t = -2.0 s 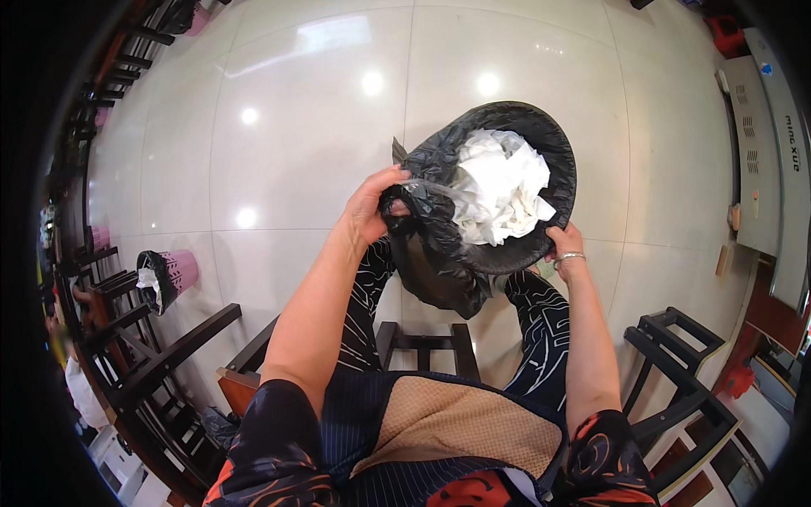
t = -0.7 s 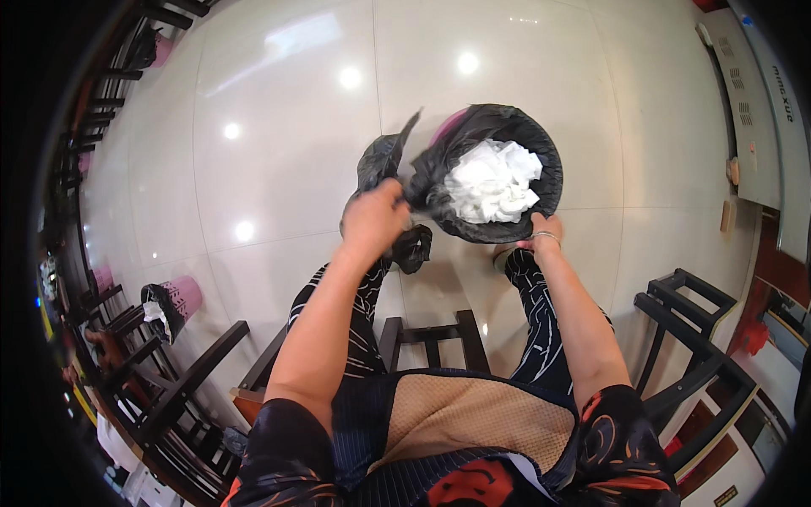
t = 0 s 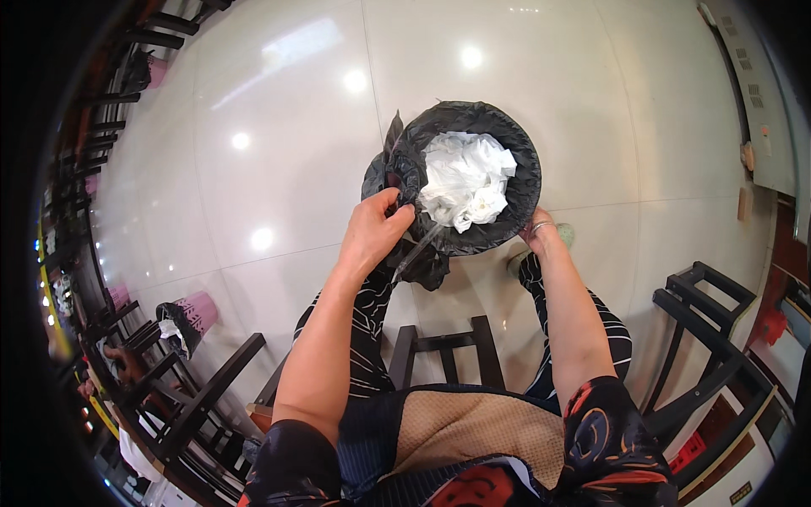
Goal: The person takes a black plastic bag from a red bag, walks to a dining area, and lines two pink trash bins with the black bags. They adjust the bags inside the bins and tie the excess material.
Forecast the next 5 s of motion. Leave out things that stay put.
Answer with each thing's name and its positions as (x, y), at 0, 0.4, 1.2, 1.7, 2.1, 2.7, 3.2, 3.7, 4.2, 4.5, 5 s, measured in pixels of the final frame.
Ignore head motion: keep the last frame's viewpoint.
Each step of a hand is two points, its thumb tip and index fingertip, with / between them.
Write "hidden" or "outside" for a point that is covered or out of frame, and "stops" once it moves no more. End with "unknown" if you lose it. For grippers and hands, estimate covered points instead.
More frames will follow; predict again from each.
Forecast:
black trash bag filled with tissues: (464, 177) (466, 174) (476, 210) (475, 322) outside outside outside (483, 468) (628, 352) (634, 239) (633, 303)
empty black plastic bag: (403, 234) (403, 234) (403, 234) (403, 234) (403, 234) (403, 234) (403, 234) (403, 234) (403, 234) (397, 275) (379, 311)
left hand: (407, 208)/(399, 217) (411, 206)/(401, 210) (408, 232)/(403, 226) (351, 281)/(346, 268) outside outside outside (283, 434)/(281, 422) (363, 254)/(347, 246) (406, 303)/(373, 278) (322, 307)/(331, 303)
right hand: (524, 200)/(518, 198) (512, 188)/(502, 186) (562, 210)/(569, 189) (609, 249)/(610, 208) (657, 483)/(680, 458) outside/(599, 504) outside (656, 324)/(652, 304) (749, 290)/(740, 281) (686, 271)/(680, 265) (503, 292)/(500, 266)

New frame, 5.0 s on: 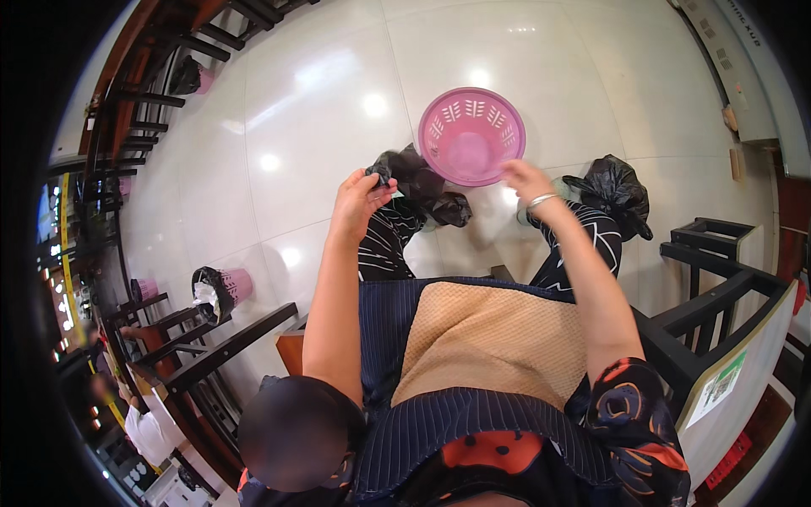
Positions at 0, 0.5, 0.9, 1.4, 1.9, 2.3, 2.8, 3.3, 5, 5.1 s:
empty black plastic bag: (416, 185) (394, 165) (380, 139) (468, 141) (497, 169) (463, 150) (465, 159) (460, 187) (462, 52) (513, 169)
left hand: (375, 177)/(382, 177) (283, 185)/(298, 164) (245, 215)/(257, 186) (445, 198)/(445, 160) (399, 236)/(402, 227) (378, 205)/(365, 197) (327, 197)/(341, 207) (446, 174)/(450, 94) (390, 208)/(382, 187) (425, 267)/(420, 247)
right hand: (507, 182)/(503, 166) (427, 172)/(426, 167) (394, 200)/(398, 188) (455, 165)/(461, 175) (580, 113)/(570, 115) (525, 155)/(534, 172) (599, 154)/(601, 170) (484, 154)/(488, 135) (542, 181)/(543, 174) (518, 231)/(519, 230)

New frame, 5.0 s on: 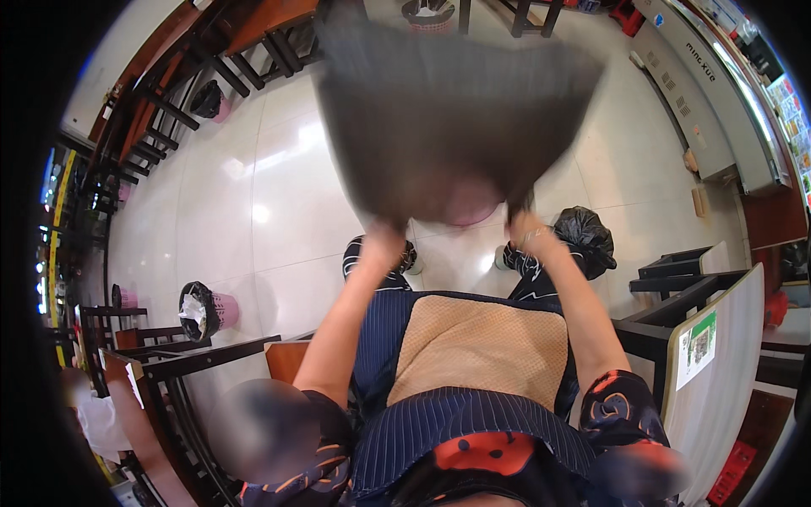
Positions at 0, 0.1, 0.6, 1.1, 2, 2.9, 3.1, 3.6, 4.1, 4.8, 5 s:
empty black plastic bag: (454, 120) (491, 224) (467, 237) (489, 241) (478, 176) (465, 183) (467, 165) (466, 164) (461, 199) (464, 215) (465, 224)
left hand: (400, 220)/(395, 204) (421, 278)/(417, 262) (460, 256)/(473, 250) (494, 262)/(509, 234) (455, 183)/(453, 179) (456, 162)/(458, 166) (437, 147)/(439, 140) (422, 157)/(422, 153) (408, 221)/(412, 224) (418, 200)/(427, 202) (431, 236)/(435, 238)
right hand: (515, 209)/(516, 205) (497, 251)/(498, 253) (470, 260)/(468, 255) (576, 215)/(569, 228) (524, 154)/(517, 157) (484, 176)/(477, 182) (516, 150)/(508, 146) (516, 159)/(515, 148) (513, 226)/(510, 227) (499, 240)/(490, 241) (471, 272)/(468, 275)

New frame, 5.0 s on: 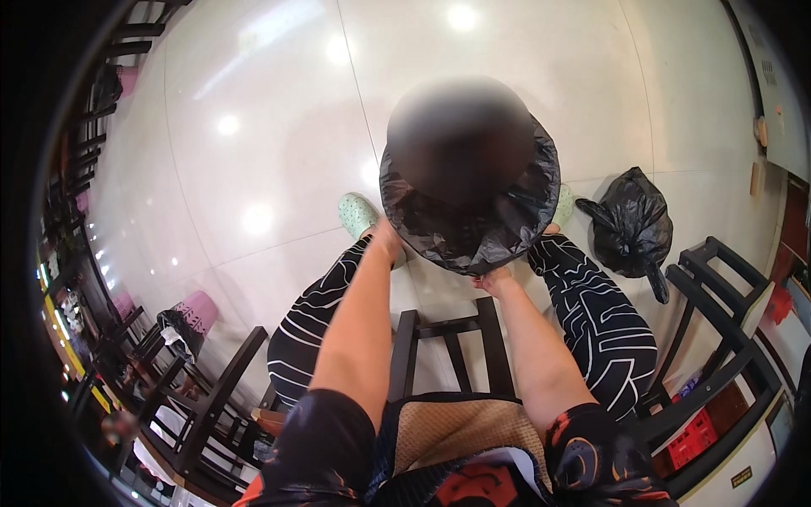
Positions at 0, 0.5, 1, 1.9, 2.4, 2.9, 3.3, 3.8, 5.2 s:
pink plastic trash bin: (470, 184) (485, 141) (497, 124) (447, 144) (456, 141) (462, 137) (455, 135) (462, 131) (472, 130)
empty black plastic bag: (470, 181) (482, 140) (489, 127) (435, 146) (447, 144) (453, 138) (448, 136) (453, 132) (467, 131)
left hand: (416, 214)/(423, 210) (452, 221)/(447, 224) (478, 225)/(475, 227) (484, 263)/(484, 267) (481, 209)/(481, 200) (482, 205)/(465, 194) (468, 202)/(457, 192) (473, 215)/(462, 198) (471, 204)/(472, 201)
right hand: (476, 256)/(471, 260) (466, 239)/(463, 237) (478, 201)/(481, 179) (482, 212)/(483, 212) (479, 229)/(478, 232) (507, 211)/(503, 209) (492, 215)/(492, 213) (499, 213)/(496, 204) (498, 205)/(495, 203)

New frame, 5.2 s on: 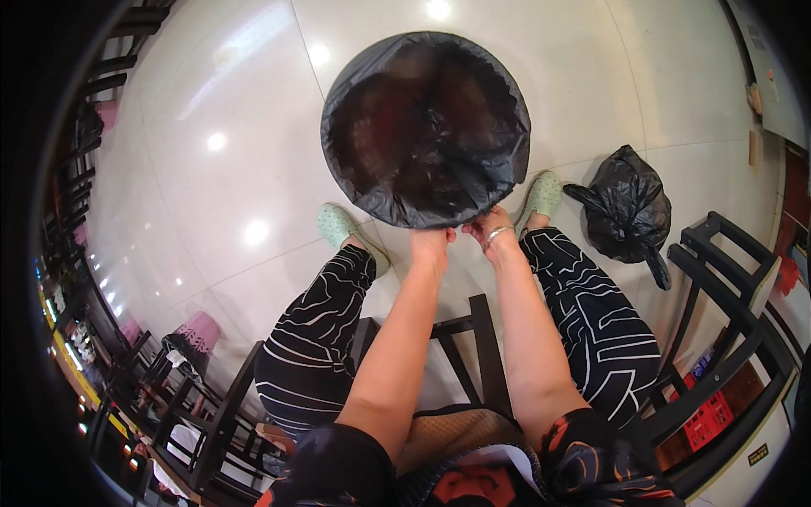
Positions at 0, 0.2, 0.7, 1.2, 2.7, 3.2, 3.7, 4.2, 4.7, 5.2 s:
pink plastic trash bin: (426, 131) (428, 136) (427, 140) (426, 135) (673, 237) (663, 259) (660, 395) stops
black trash bag filled with tissues: (626, 205) (626, 205) (626, 205) (626, 205) (607, 169) (575, 124) stops
empty black plastic bag: (426, 131) (428, 136) (427, 140) (425, 136) (680, 244) (676, 264) (666, 391) stops
empty black plastic bag: hidden hidden hidden hidden hidden hidden (338, 484) (346, 484) (314, 500) (334, 478)
pile of black plastic bags: hidden hidden hidden hidden hidden hidden (329, 478) (329, 478) (329, 478) (346, 488)
left hand: (441, 207)/(443, 204) (444, 211)/(442, 205) (380, 219)/(378, 217) (442, 167)/(453, 157) (422, 223)/(428, 202) (397, 259)/(401, 231) (270, 468)/(265, 461) (337, 469)/(325, 467) (320, 491)/(312, 491) (361, 458)/(342, 458)
right hand: (471, 204)/(467, 203) (479, 199)/(469, 198) (486, 192)/(474, 182) (519, 184)/(498, 177) (643, 261)/(638, 252) (645, 269)/(623, 254) (662, 194)/(664, 209) (500, 328)/(502, 312) (334, 489)/(327, 482) (263, 471)/(257, 463)

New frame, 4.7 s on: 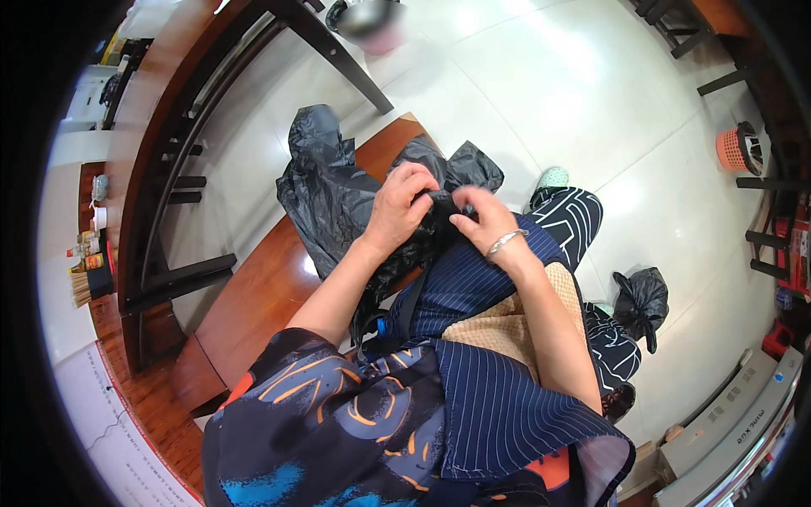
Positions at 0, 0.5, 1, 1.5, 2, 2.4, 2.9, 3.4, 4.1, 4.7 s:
empty black plastic bag: (441, 190) (472, 216) (551, 214) (567, 245) (607, 236) (593, 228) (590, 249) (594, 253) (589, 258) (594, 268)
pile of black plastic bags: (329, 196) (302, 229) (310, 254) (329, 242) stops
left hand: (426, 197)/(430, 185) (398, 239)/(397, 217) (415, 202)/(411, 194) (532, 218)/(527, 223) (599, 221)/(600, 234) (608, 256)/(610, 256) (601, 259)/(602, 260) (599, 249)/(601, 247) (590, 261)/(589, 258) (587, 249)/(588, 244)
right hand: (458, 217)/(464, 207) (562, 153)/(556, 145) (678, 203)/(670, 198) (667, 275)/(664, 272) (598, 250)/(608, 245) (612, 264)/(612, 267) (606, 266)/(603, 271) (612, 269)/(609, 275) (627, 272)/(611, 269) (641, 282)/(631, 283)

